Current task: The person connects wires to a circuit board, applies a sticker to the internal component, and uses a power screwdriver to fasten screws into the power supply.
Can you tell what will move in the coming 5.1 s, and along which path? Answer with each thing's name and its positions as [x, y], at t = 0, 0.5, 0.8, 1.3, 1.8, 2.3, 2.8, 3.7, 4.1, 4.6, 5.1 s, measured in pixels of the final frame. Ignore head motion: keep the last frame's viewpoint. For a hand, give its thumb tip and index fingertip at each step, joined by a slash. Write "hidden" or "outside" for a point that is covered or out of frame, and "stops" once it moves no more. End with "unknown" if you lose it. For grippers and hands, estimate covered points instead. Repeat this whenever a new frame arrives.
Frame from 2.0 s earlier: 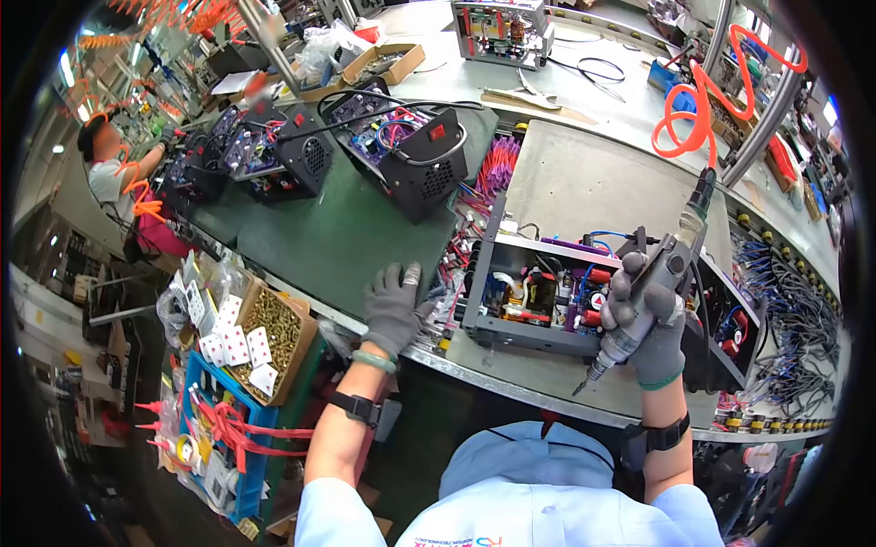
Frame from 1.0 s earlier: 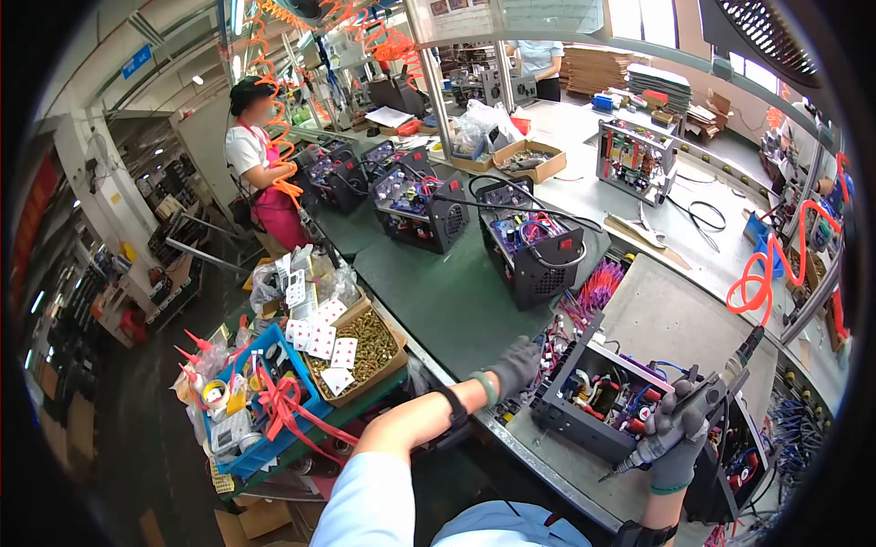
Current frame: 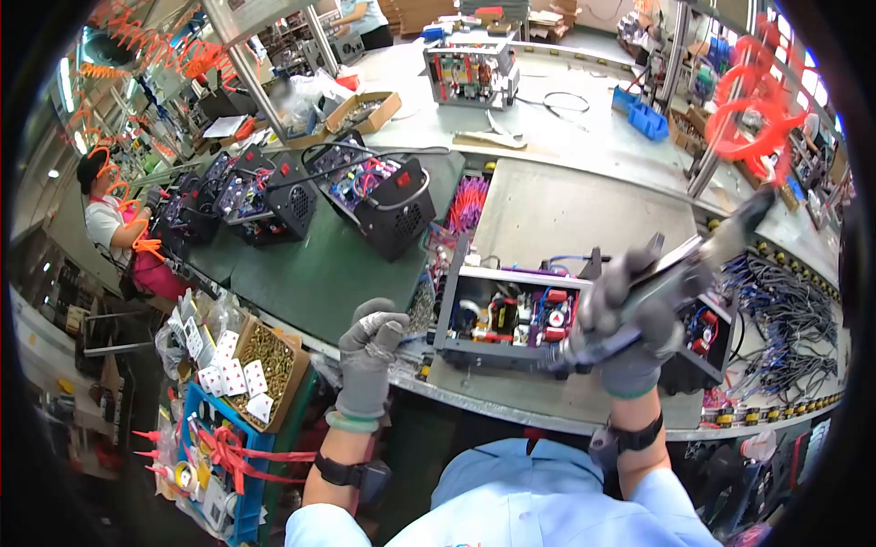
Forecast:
silver pneumatic screwdriver: [671, 284] [693, 311] [678, 345] [617, 236] [464, 159] [455, 157] [784, 309] [779, 228] [733, 190] [714, 176] [712, 182]
left hand: [399, 329]/[403, 323] [454, 356]/[473, 348] [454, 350]/[472, 345] [445, 323]/[443, 308] [463, 305]/[464, 300] [461, 306]/[460, 301] [576, 348]/[581, 333] [655, 268]/[642, 238] [659, 286]/[640, 261] [660, 287]/[642, 265] [664, 285]/[645, 266]
right hand: [656, 312]/[636, 247] [667, 368]/[659, 246] [643, 386]/[649, 268] [561, 244]/[567, 182] [418, 191]/[431, 174] [403, 190]/[416, 171] [765, 340]/[766, 242] [751, 208]/[761, 194] [703, 187]/[708, 178] [687, 179]/[693, 168] [687, 181]/[692, 171]

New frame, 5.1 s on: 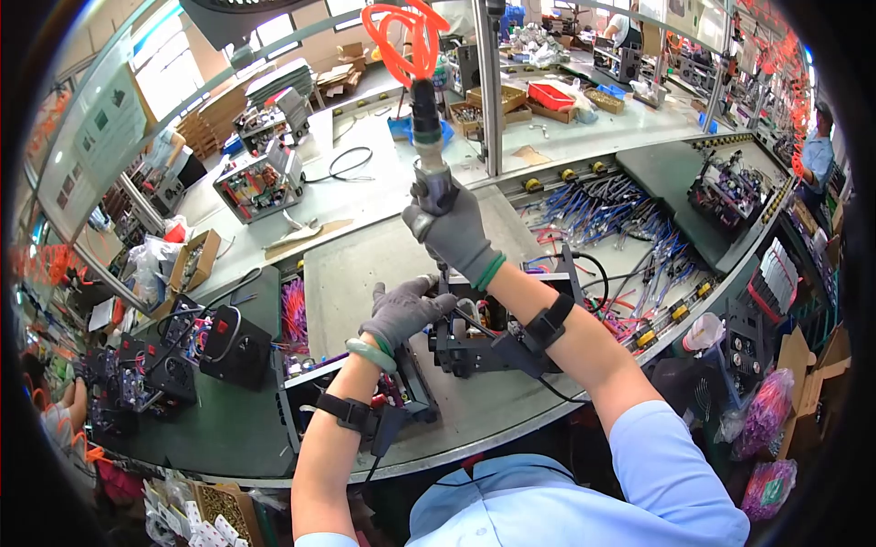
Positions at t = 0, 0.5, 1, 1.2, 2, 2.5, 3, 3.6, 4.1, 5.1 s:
silver pneumatic screwdriver: [434, 185] [606, 131] [501, 377] [465, 284] [472, 222] [447, 257] [440, 215] [443, 336] [509, 356] [477, 443]
open black power supply unit: [367, 391] [367, 391] [342, 394] [336, 333] [355, 353] [361, 349] [354, 351] [344, 428] [353, 388] [346, 393]
open black power supply unit: [500, 315] [500, 315] [499, 310] [464, 252] [456, 267] [465, 281] [461, 270] [479, 323] [449, 334] [421, 352]
left hand: [455, 299]/[439, 287] [456, 309]/[447, 276] [369, 423]/[358, 384] [356, 355]/[342, 309] [329, 308]/[313, 282] [332, 309]/[315, 304] [335, 322]/[331, 316] [374, 458]/[329, 432] [376, 405]/[337, 382] [302, 419]/[299, 415]
right hand: [402, 206]/[409, 189] [551, 162]/[541, 129] [521, 382]/[514, 357] [488, 288]/[477, 276] [477, 257]/[476, 236] [467, 276]/[467, 255] [437, 236]/[444, 231] [468, 351]/[469, 328] [483, 383]/[476, 346] [442, 468]/[444, 432]

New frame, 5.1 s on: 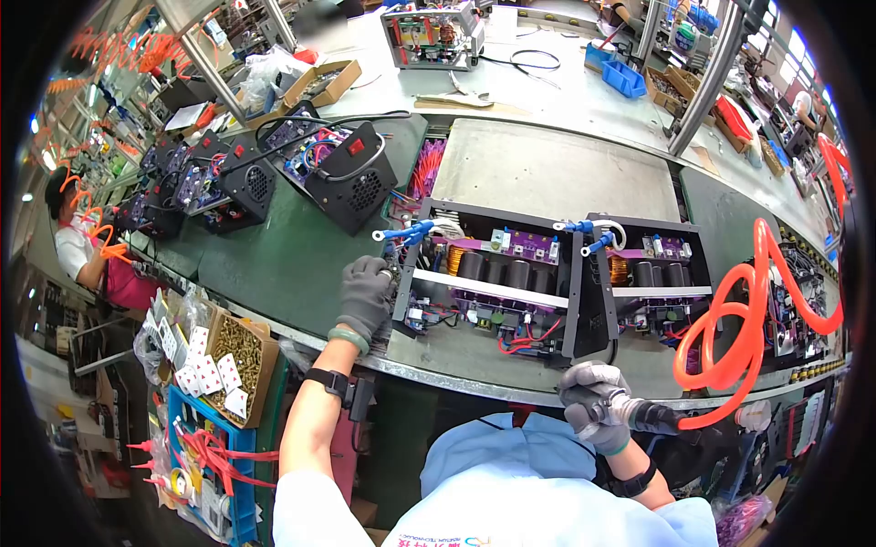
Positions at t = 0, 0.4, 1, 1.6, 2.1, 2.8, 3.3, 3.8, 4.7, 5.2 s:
silver pneumatic screwdriver: [613, 406] [636, 411] [553, 348] [551, 370] [416, 141] [381, 164] [642, 324] [764, 341] [813, 355] [754, 340]
left hand: [391, 287]/[390, 281] [363, 270]/[361, 271] [371, 353]/[393, 350] [381, 347]/[413, 352] [400, 282]/[376, 262] [426, 285]/[398, 267] [388, 284]/[392, 272] [396, 281]/[394, 275] [637, 318]/[651, 323] [365, 277]/[371, 275]
right hand: [563, 417]/[584, 378] [577, 440]/[589, 387] [520, 448]/[489, 282] [512, 450]/[507, 297] [357, 182]/[363, 156] [338, 204]/[343, 183] [632, 410]/[600, 173] [762, 381]/[758, 237] [814, 391]/[824, 301] [768, 354]/[766, 263]

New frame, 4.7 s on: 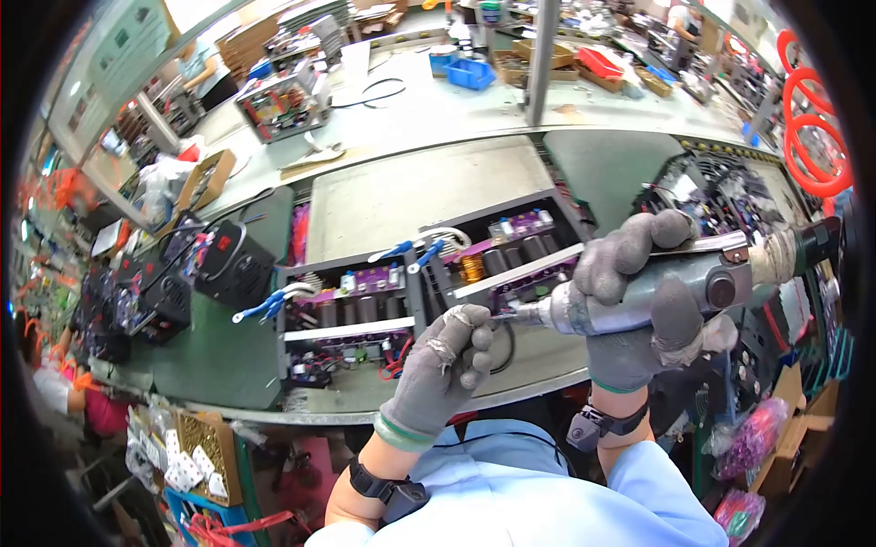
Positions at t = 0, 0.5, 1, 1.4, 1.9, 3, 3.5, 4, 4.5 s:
silver pneumatic screwdriver: [677, 287] [509, 318] [424, 352] [467, 369] [561, 340] [517, 184] [596, 217] [576, 189] [480, 184]
open black power supply unit: [506, 257] [506, 257] [506, 257] [506, 257] [506, 257] [506, 257] [506, 257] [506, 257] [532, 264]
left hand: [459, 316]/[482, 314] [269, 348]/[273, 346] [257, 348]/[262, 351] [284, 359]/[316, 360] [376, 334]/[407, 341] [223, 335]/[237, 342] [262, 304]/[261, 280] [466, 290]/[409, 247] [445, 293]/[409, 258]
right hand: [701, 335]/[672, 208] [525, 332]/[497, 221] [414, 378]/[398, 256] [514, 398]/[451, 260] [568, 398]/[561, 256] [453, 215]/[451, 182] [579, 232]/[550, 157] [518, 212]/[512, 159] [421, 217]/[428, 173]

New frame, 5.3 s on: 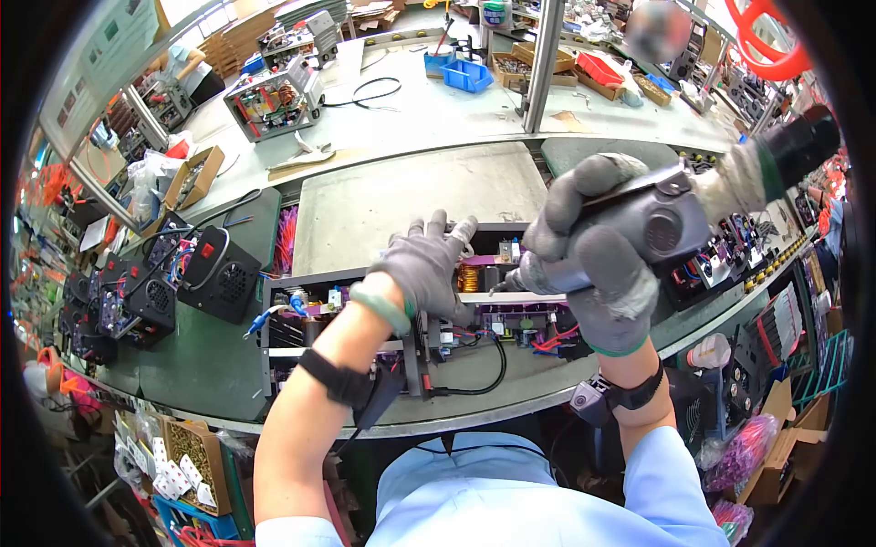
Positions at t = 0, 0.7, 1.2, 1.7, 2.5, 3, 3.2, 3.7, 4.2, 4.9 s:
silver pneumatic screwdriver: [650, 226] [563, 203] [526, 204] [474, 233] [632, 336] [640, 355] [648, 346] [544, 211] [491, 204] [435, 205]
left hand: [468, 303]/[461, 211] [476, 332]/[411, 274] [457, 318]/[425, 276] [459, 310]/[431, 287] [420, 326]/[462, 319] [413, 326]/[457, 351] [419, 322]/[461, 353] [466, 322]/[418, 291] [456, 315]/[437, 315] [459, 314]/[439, 315]
right hand: [604, 250]/[585, 166] [485, 237]/[492, 179] [454, 233]/[459, 194] [413, 270]/[415, 223] [638, 357]/[591, 203] [624, 421]/[607, 283] [639, 419]/[618, 281] [462, 246]/[469, 198] [419, 242]/[432, 192] [384, 244]/[396, 208]

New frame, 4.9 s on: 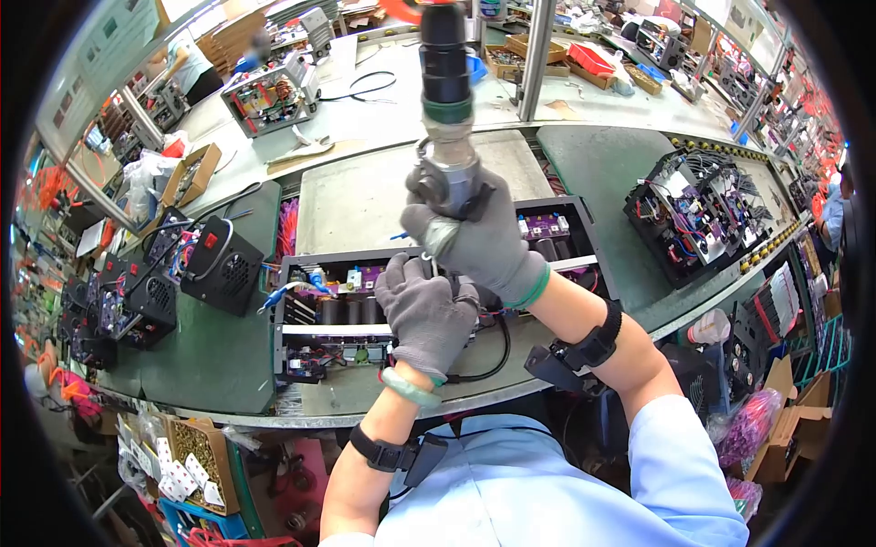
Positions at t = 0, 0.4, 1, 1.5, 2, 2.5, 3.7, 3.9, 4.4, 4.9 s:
silver pneumatic screwdriver: [449, 175] [554, 225] [289, 378] [326, 369] [364, 380] [572, 343] [569, 281] [509, 201] [411, 205] [407, 163]
small brass screw: hidden hidden hidden hidden hidden [401, 344] [361, 304] [377, 275] hidden hidden
left hand: [468, 288]/[448, 292] [375, 374]/[350, 350] [196, 446]/[186, 438] [177, 449]/[183, 451] [235, 415]/[252, 394] [366, 341]/[392, 334] [357, 274]/[357, 262] [380, 277]/[380, 268] [374, 283]/[373, 276] [383, 260]/[370, 258]
right hand: [401, 212]/[411, 179] [576, 196]/[547, 146] [274, 419]/[274, 299] [311, 405]/[305, 285] [348, 420]/[322, 238] [542, 379]/[554, 252] [522, 316]/[515, 189] [418, 243]/[426, 162] [353, 246]/[354, 209] [353, 193]/[366, 164]

